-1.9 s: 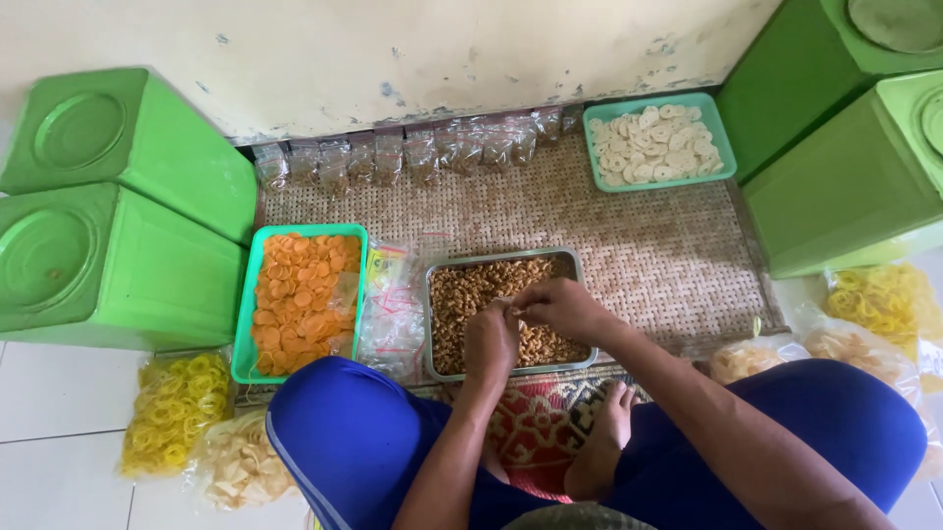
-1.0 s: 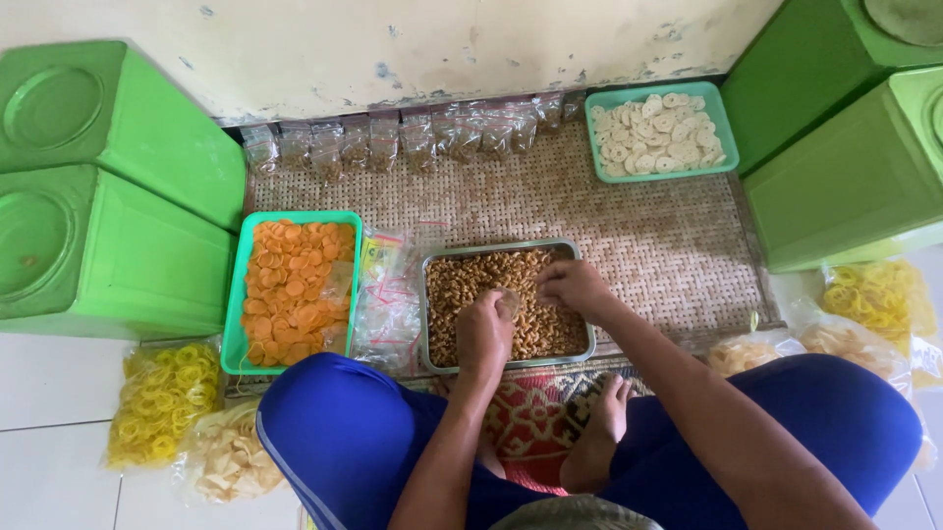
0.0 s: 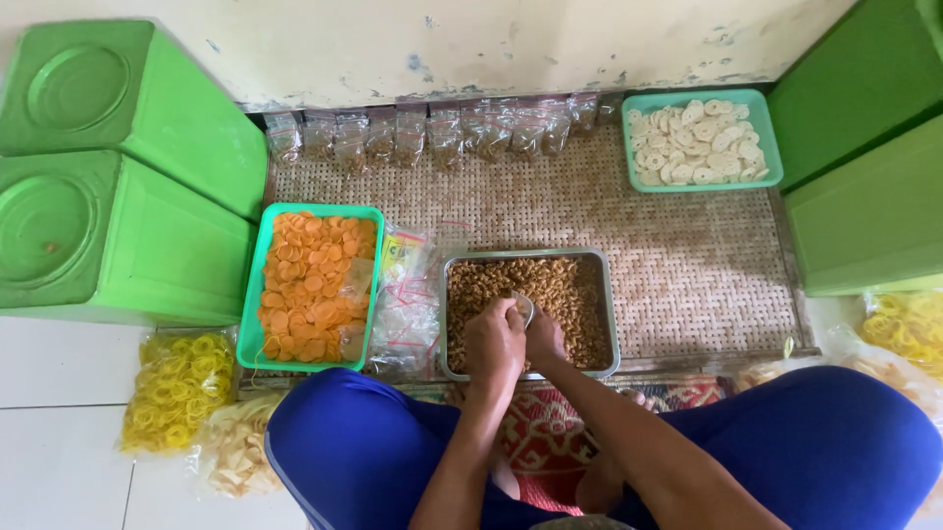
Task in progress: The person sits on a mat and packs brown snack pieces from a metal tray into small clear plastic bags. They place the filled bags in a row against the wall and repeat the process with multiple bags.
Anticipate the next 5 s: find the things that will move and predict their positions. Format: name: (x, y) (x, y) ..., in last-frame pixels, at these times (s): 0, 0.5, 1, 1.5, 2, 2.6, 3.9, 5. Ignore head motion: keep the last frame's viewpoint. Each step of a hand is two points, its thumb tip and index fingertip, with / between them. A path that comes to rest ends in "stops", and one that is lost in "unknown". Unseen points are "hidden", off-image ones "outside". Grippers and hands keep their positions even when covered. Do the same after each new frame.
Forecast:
small clear plastic bag: (520, 311) (535, 318) (553, 322) (555, 319) (551, 319) (547, 314) (532, 311) (540, 313)
left hand: (511, 311)/(518, 307) (535, 318)/(541, 314) (549, 319)/(558, 319) (553, 321)/(560, 321) (549, 326)/(558, 331) (543, 317)/(552, 325) (529, 312)/(528, 299) (539, 313)/(549, 311)
right hand: (514, 325)/(523, 322) (566, 302)/(566, 296) (563, 316)/(554, 316) (557, 331)/(545, 320) (550, 324)/(545, 319) (546, 312)/(544, 309) (544, 313)/(567, 291) (576, 299)/(573, 286)

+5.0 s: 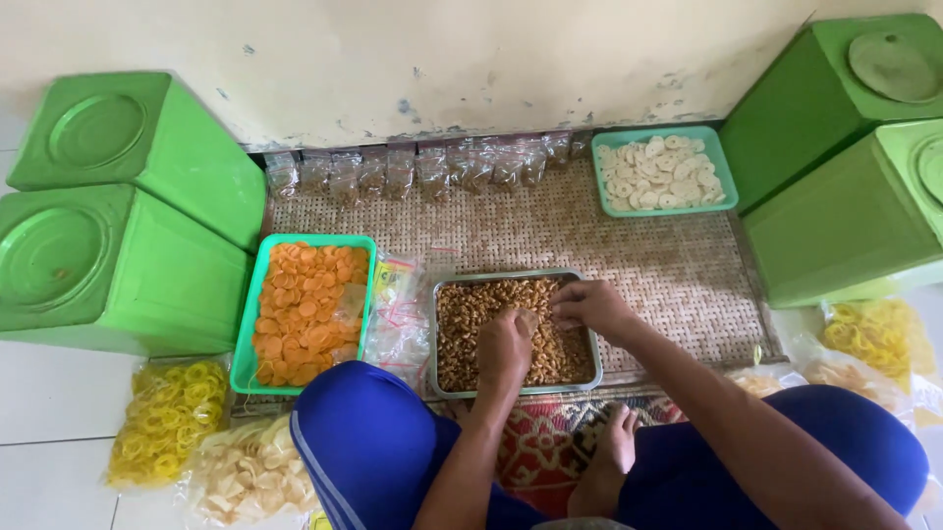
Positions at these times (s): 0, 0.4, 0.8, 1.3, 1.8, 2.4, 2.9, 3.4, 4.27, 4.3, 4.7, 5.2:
right hand: (557, 310)/(555, 299) (542, 334)/(533, 326) (546, 325)/(538, 324) (541, 323)/(532, 318) (537, 319)/(532, 320) (515, 365)/(539, 350) (517, 354)/(517, 368) (543, 310)/(543, 296) (534, 322)/(530, 319) (533, 323)/(530, 319) (537, 312)/(532, 306) (545, 328)/(538, 321)

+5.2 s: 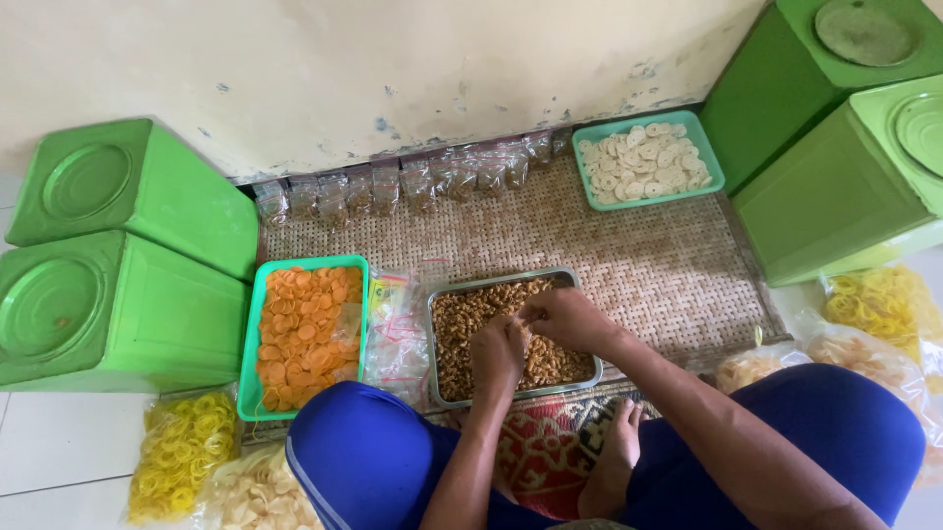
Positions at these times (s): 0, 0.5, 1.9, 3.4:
small clear plastic bag: (520, 328) (521, 344) (519, 326) (577, 215)
left hand: (514, 326)/(521, 327) (510, 335)/(516, 332) (533, 324)/(527, 320) (398, 423)/(369, 398)
right hand: (531, 330)/(524, 324) (521, 363)/(505, 347) (527, 291)/(527, 287) (582, 206)/(581, 214)

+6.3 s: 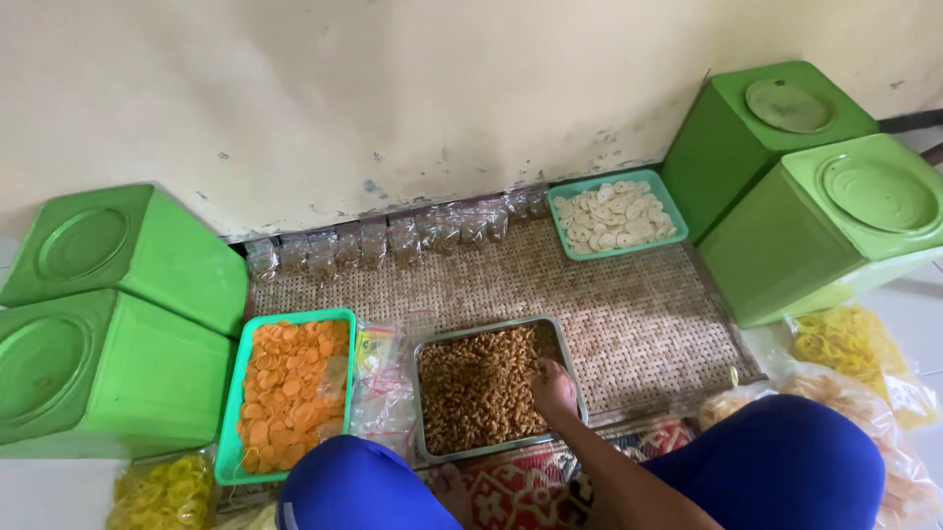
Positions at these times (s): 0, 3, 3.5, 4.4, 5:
small clear plastic bag: hidden hidden hidden (331, 370) (422, 323)
pack of empty clear plastic bags: (383, 390) (383, 390) (380, 385) (358, 381) (362, 398)
right hand: (539, 377)/(539, 360) (517, 402)/(517, 395) (522, 402)/(523, 399) (505, 402)/(501, 397) (445, 362)/(436, 359)

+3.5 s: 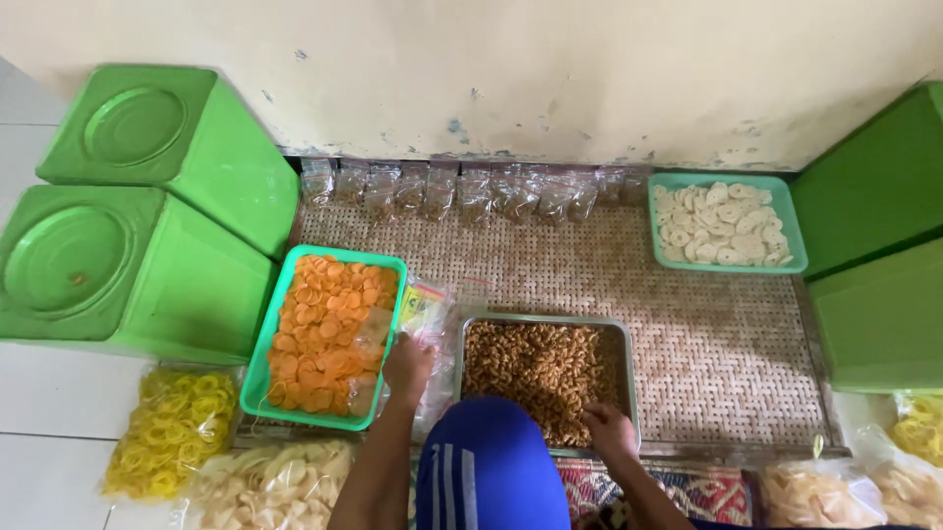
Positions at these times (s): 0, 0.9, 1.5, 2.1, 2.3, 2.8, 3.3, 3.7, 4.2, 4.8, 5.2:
small clear plastic bag: hidden (395, 338) (542, 345) (554, 402) (560, 400) (567, 416) (571, 421) (572, 413) (580, 410) (579, 399) (572, 405)
left hand: (433, 347)/(410, 345) (392, 350)/(396, 351) (539, 363)/(544, 364) (563, 406)/(554, 391) (576, 413)/(571, 407) (570, 404)/(570, 404) (579, 413)/(577, 406) (568, 408)/(568, 399) (577, 416)/(579, 404) (574, 415)/(574, 412) (586, 417)/(581, 418)
right hand: (583, 414)/(583, 410) (567, 412)/(562, 403) (562, 401)/(550, 392) (578, 395)/(574, 404) (572, 404)/(571, 417) (575, 420)/(575, 432) (577, 425)/(575, 403) (578, 411)/(583, 391) (588, 404)/(588, 390) (586, 402)/(584, 388) (577, 411)/(575, 406)

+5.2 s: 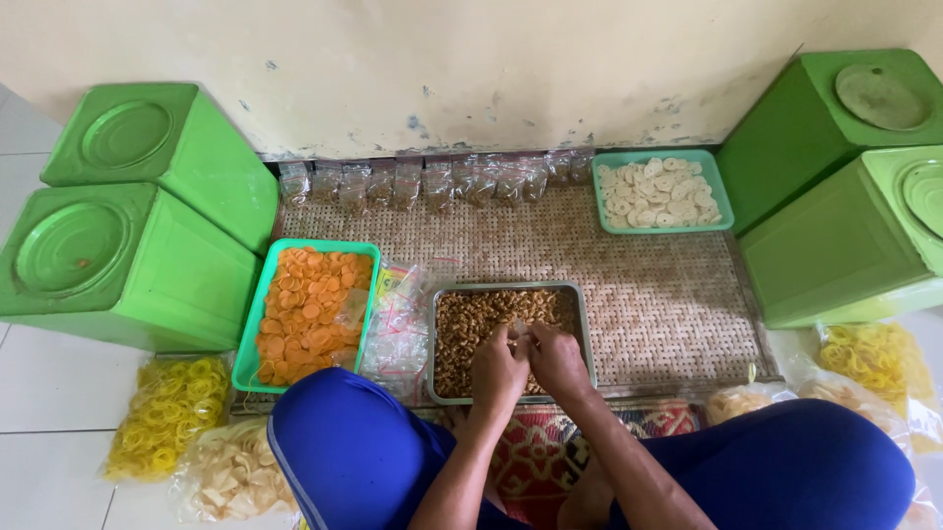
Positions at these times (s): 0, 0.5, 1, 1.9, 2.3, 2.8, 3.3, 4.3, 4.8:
small clear plastic bag: (519, 337) (523, 344) (512, 331) (502, 326) (502, 327) (516, 326) (515, 328) (510, 331) (501, 329)
left hand: (526, 339)/(524, 343) (517, 354)/(519, 353) (509, 344)/(516, 344) (492, 331)/(497, 327) (494, 335)/(500, 331) (510, 330)/(516, 330) (514, 332)/(517, 332) (502, 333)/(507, 330) (493, 329)/(500, 325)
right hand: (526, 346)/(525, 342) (530, 348)/(528, 345) (529, 330)/(526, 319) (510, 359)/(521, 342) (535, 337)/(534, 333) (535, 317)/(527, 308) (531, 329)/(520, 319) (528, 364)/(537, 355) (495, 365)/(529, 358)

